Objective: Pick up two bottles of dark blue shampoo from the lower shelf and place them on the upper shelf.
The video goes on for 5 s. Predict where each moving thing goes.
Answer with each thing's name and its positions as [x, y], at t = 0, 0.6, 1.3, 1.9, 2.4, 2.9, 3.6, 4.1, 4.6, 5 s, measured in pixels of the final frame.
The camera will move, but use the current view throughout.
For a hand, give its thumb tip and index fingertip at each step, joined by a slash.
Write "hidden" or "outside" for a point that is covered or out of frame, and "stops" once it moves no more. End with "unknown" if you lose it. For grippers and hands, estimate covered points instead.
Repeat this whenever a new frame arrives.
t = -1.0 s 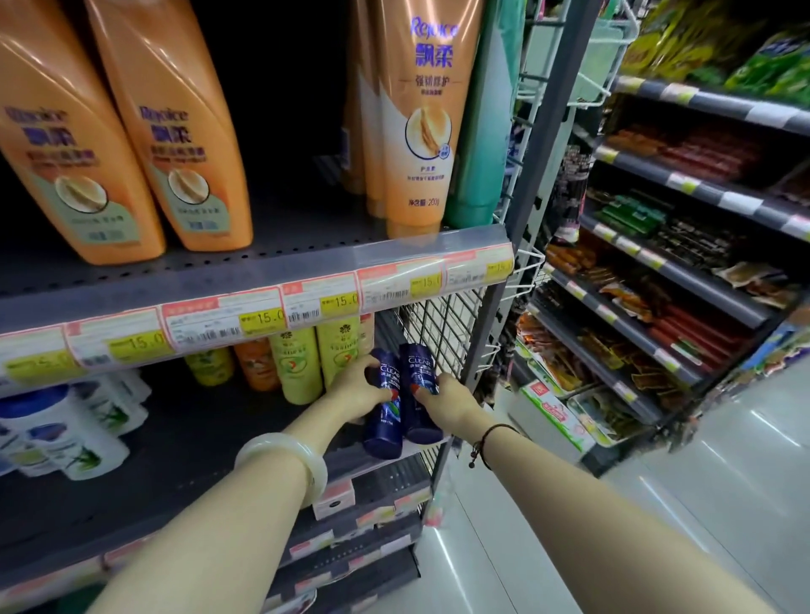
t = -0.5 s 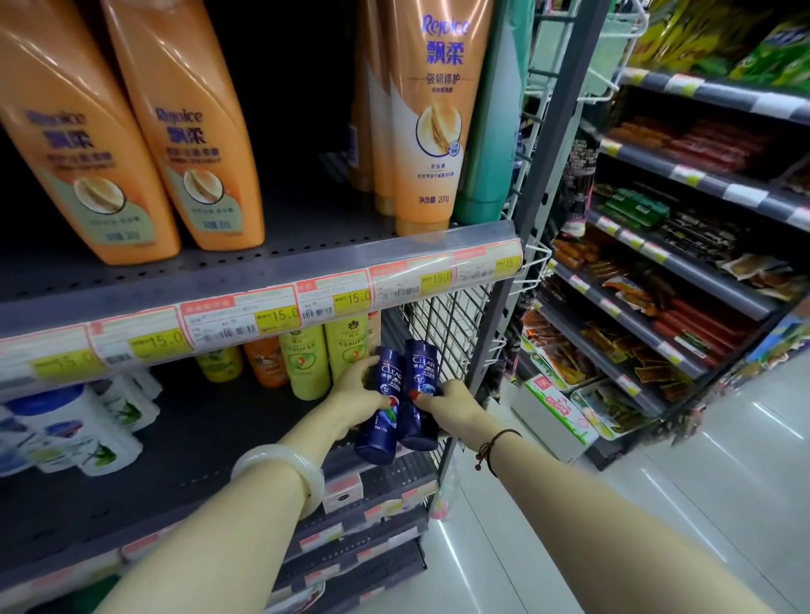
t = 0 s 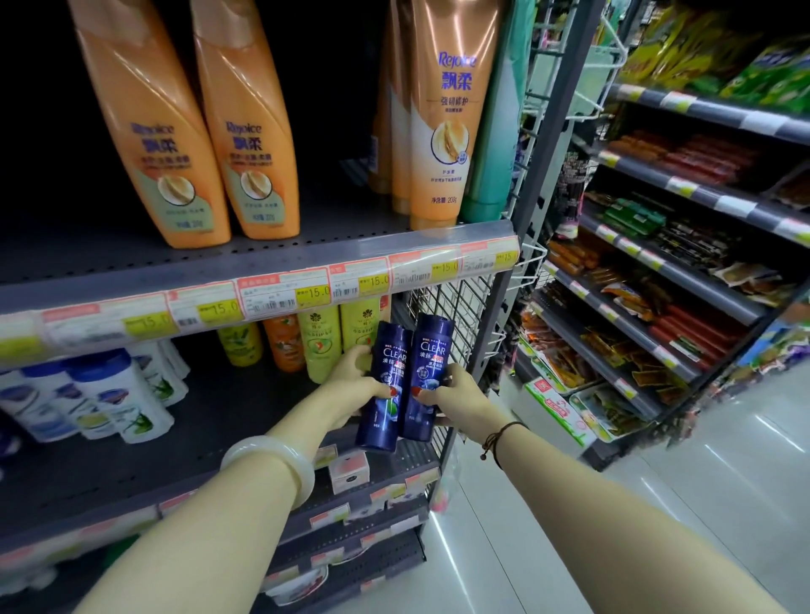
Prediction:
dark blue Clear shampoo bottle: [385, 386] [318, 415] [129, 493] outside hidden outside outside outside outside outside
dark blue Clear shampoo bottle: [427, 377] [371, 394] [204, 465] outside outside outside outside outside outside outside
left hand: [389, 399]/[374, 351] [326, 430]/[323, 369] [163, 500]/[181, 385] outside outside outside outside outside outside outside
right hand: [417, 397]/[427, 378] [366, 421]/[367, 372] [241, 483]/[236, 409] outside outside outside outside outside outside outside

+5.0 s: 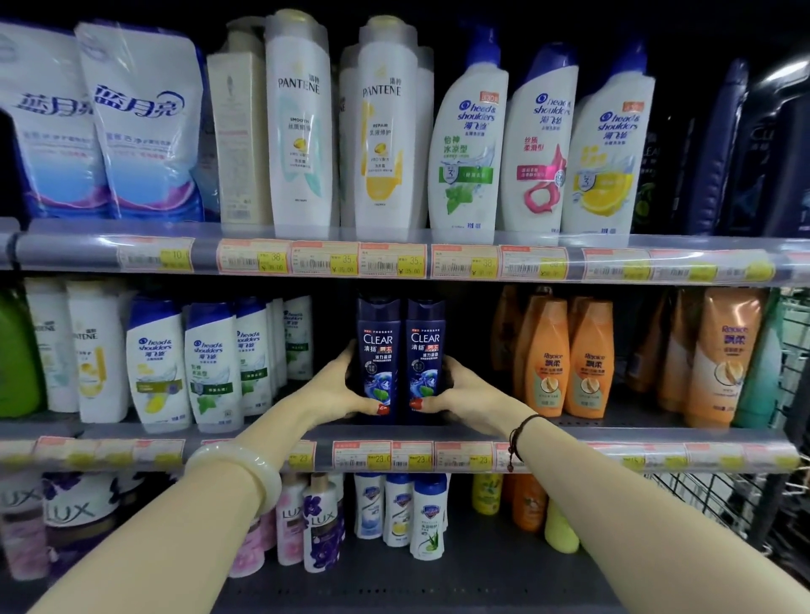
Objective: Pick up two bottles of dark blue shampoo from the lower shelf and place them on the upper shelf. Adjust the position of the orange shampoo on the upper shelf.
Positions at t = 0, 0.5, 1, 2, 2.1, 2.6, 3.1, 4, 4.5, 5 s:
left hand: [382, 412]/[366, 340] [387, 410]/[371, 341] [391, 404]/[369, 332] [390, 403]/[362, 335] [391, 403]/[360, 337] [376, 412]/[361, 400] [507, 412]/[488, 386] [562, 394]/[520, 335] [555, 392]/[514, 332] [547, 389]/[513, 336]
right hand: [417, 413]/[423, 361] [415, 411]/[417, 366] [417, 411]/[410, 363] [418, 410]/[410, 367] [418, 410]/[412, 369] [459, 402]/[457, 387] [585, 416]/[599, 416] [584, 390]/[583, 349] [582, 391]/[579, 353] [582, 391]/[577, 363]

